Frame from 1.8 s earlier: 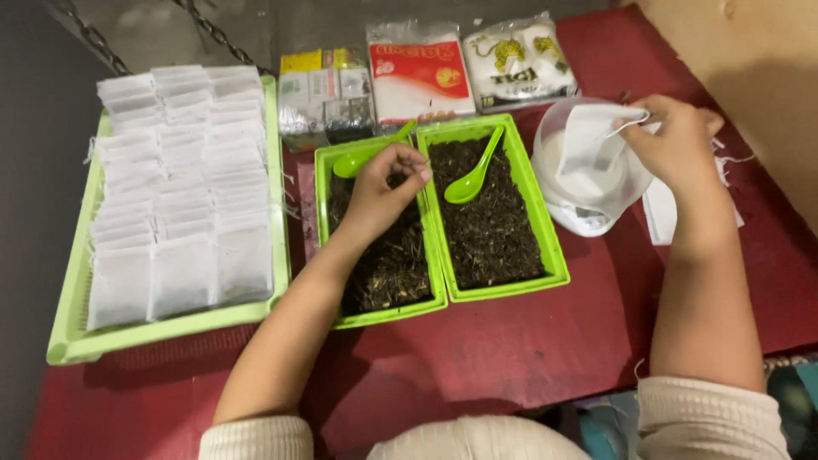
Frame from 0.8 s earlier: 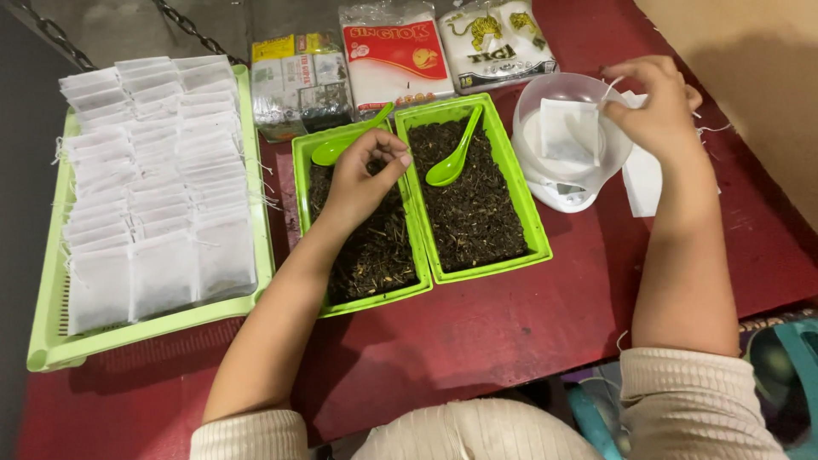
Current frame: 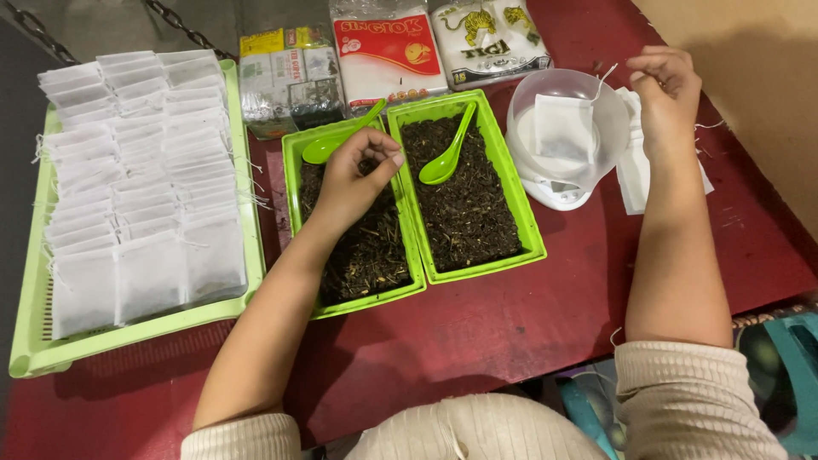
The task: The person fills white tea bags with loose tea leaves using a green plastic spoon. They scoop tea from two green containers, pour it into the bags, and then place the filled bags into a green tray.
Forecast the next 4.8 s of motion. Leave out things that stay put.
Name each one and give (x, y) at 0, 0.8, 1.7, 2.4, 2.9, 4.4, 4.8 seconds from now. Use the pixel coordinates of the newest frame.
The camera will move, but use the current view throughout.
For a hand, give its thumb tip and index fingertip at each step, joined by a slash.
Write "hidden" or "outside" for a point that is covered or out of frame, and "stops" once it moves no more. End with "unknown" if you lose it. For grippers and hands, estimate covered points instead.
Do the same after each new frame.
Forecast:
white filled tea bag: (564, 128) (564, 128) (434, 151) (243, 214) (126, 239) (81, 292) (81, 292)
left hand: (399, 157)/(396, 152) (404, 157)/(401, 152) (428, 192)/(400, 100) (226, 227)/(220, 221) (101, 258)/(101, 252) (23, 251)/(8, 248) (265, 204)/(252, 192)
right hand: (637, 79)/(630, 65) (589, 99)/(583, 90) (452, 128)/(455, 121) (264, 187)/(260, 183) (144, 205)/(145, 203) (342, 158)/(320, 148) (695, 110)/(688, 94)

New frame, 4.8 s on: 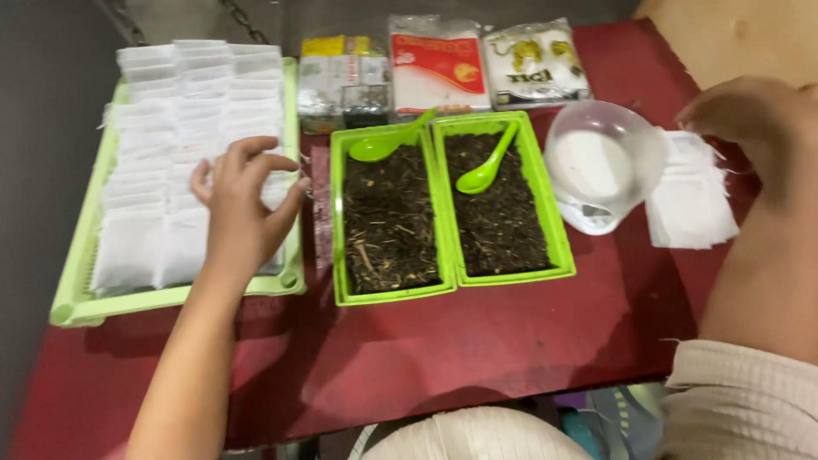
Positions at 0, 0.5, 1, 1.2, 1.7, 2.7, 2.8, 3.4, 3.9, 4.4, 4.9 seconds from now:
white drawstring tea bag: hidden (675, 202) (679, 195) (697, 187) (589, 126) (461, 171) (446, 187) (438, 180) (426, 192) (445, 183) (439, 183)
left hand: (307, 187)/(297, 175) (415, 163)/(408, 148) (424, 163)/(422, 146) (441, 201)/(452, 179) (444, 249)/(452, 213) (448, 192)/(449, 133) (450, 163)/(439, 164) (423, 160)/(434, 147) (419, 157)/(422, 158) (428, 180)/(428, 168) (423, 173)/(422, 159)
right hand: (720, 142)/(714, 125) (658, 181)/(653, 171) (669, 169)/(661, 163) (694, 157)/(704, 149) (595, 101)/(610, 92) (450, 163)/(447, 150) (439, 160)/(433, 154) (459, 149)/(461, 154) (457, 165)/(462, 158) (465, 149)/(465, 154) (461, 178)/(466, 171)

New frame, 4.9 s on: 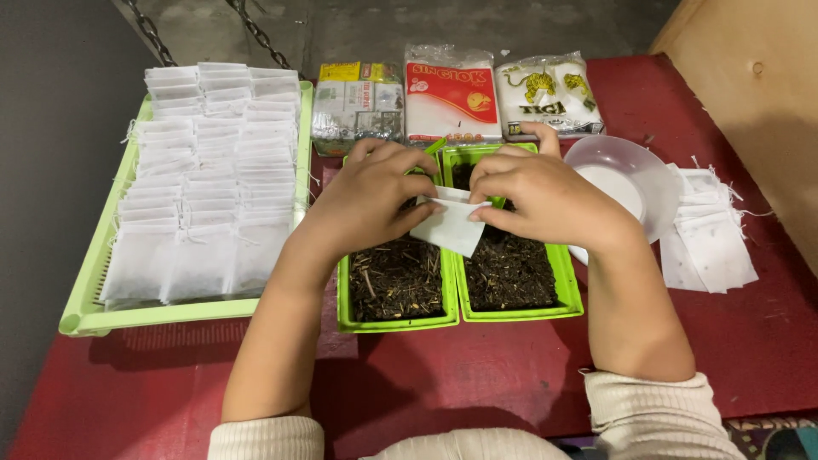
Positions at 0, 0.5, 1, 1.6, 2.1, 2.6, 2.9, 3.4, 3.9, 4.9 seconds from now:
white drawstring tea bag: (451, 221) (459, 224) (452, 229) (447, 227) (447, 224) (449, 221) (442, 214) (441, 206) (437, 202) (447, 176)
left hand: (435, 210)/(436, 196) (446, 224)/(435, 211) (440, 218)/(447, 207) (439, 216)/(441, 208) (440, 222)/(454, 209) (442, 224)/(441, 209) (432, 210)/(432, 203) (424, 211)/(433, 200) (444, 209)/(442, 159) (434, 203)/(444, 150)
right hand: (473, 217)/(479, 211) (469, 222)/(481, 207) (465, 211)/(463, 209) (473, 217)/(469, 211) (475, 221)/(464, 218) (473, 217)/(472, 216) (468, 213)/(467, 210) (473, 222)/(464, 208) (466, 204)/(472, 199) (488, 177)/(496, 180)

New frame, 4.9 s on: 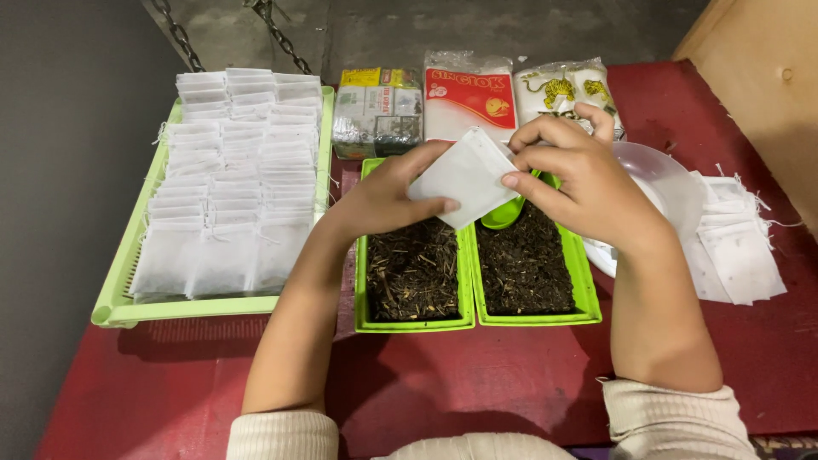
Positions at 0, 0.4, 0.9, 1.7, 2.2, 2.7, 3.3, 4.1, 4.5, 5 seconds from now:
white drawstring tea bag: (465, 179) (467, 189) (467, 189) (462, 217) (464, 215) (470, 180) (473, 202) (484, 206) (483, 203) (440, 168)
left hand: (452, 205)/(462, 153) (449, 207)/(459, 170) (451, 212)/(465, 180) (463, 208)/(482, 178) (452, 191)/(466, 158) (502, 227)/(464, 124) (480, 231)/(489, 177) (501, 242)/(495, 169) (485, 234)/(486, 168) (470, 199)/(459, 153)
right hand: (506, 180)/(514, 184) (500, 183)/(505, 180) (500, 172)/(495, 168) (490, 213)/(495, 203) (498, 224)/(501, 213) (479, 199)/(480, 201) (484, 197)/(482, 195) (500, 209)/(514, 212) (497, 211)/(515, 209) (552, 184)/(531, 172)

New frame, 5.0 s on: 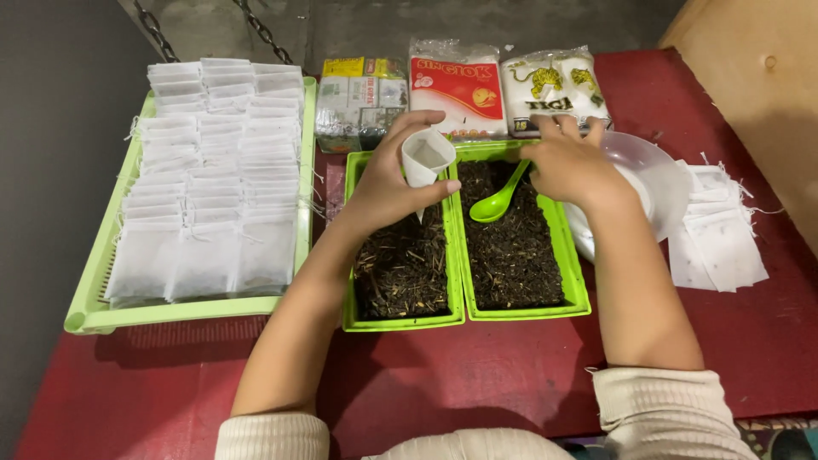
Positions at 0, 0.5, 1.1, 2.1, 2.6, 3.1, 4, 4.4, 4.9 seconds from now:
white drawstring tea bag: (426, 162) (432, 168) (428, 167) (433, 173) (437, 180) (442, 188) (430, 175) (429, 199) (434, 208)
green plastic spoon: (501, 197) (500, 191) (497, 200) (500, 203) (510, 210) (520, 165) (486, 162) (520, 217) (518, 226)
left hand: (457, 194)/(445, 147) (459, 197)/(454, 152) (456, 200)/(448, 152) (460, 206)/(449, 157) (458, 211)/(450, 162) (459, 221)/(448, 172) (463, 195)/(453, 140) (464, 222)/(443, 188) (468, 225)/(448, 192)
right hand: (540, 176)/(519, 164) (530, 168)/(526, 150) (515, 187)/(503, 175) (523, 172)/(520, 166) (539, 164)/(530, 166) (566, 118)/(567, 129) (579, 172)/(562, 147) (558, 193)/(558, 193) (550, 206)/(551, 205)

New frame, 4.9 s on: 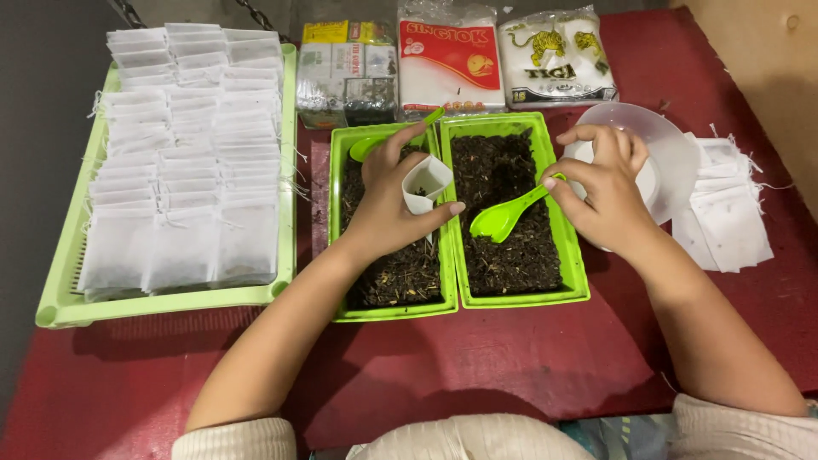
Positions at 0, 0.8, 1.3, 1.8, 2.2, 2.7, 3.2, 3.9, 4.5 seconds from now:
white drawstring tea bag: (424, 187) (427, 189) (427, 190) (391, 161) (402, 167) (410, 175) (418, 179) (423, 187) (419, 179)
green plastic spoon: (514, 210) (526, 151) (470, 169) (535, 148) (503, 207) (510, 211) (531, 173) (450, 153) (519, 206)
left hand: (461, 205)/(439, 169) (456, 210)/(438, 182) (459, 218)/(447, 161) (434, 173)/(402, 144) (440, 184)/(412, 164) (448, 194)/(421, 161) (452, 201)/(431, 177) (457, 213)/(438, 147) (452, 200)/(431, 178)
right hand: (549, 182)/(550, 181) (592, 105)/(581, 110) (524, 187)/(526, 181) (589, 132)/(586, 130) (525, 183)/(522, 180) (533, 171)/(531, 166) (574, 122)/(572, 126) (509, 162)/(509, 147) (551, 168)/(545, 165)

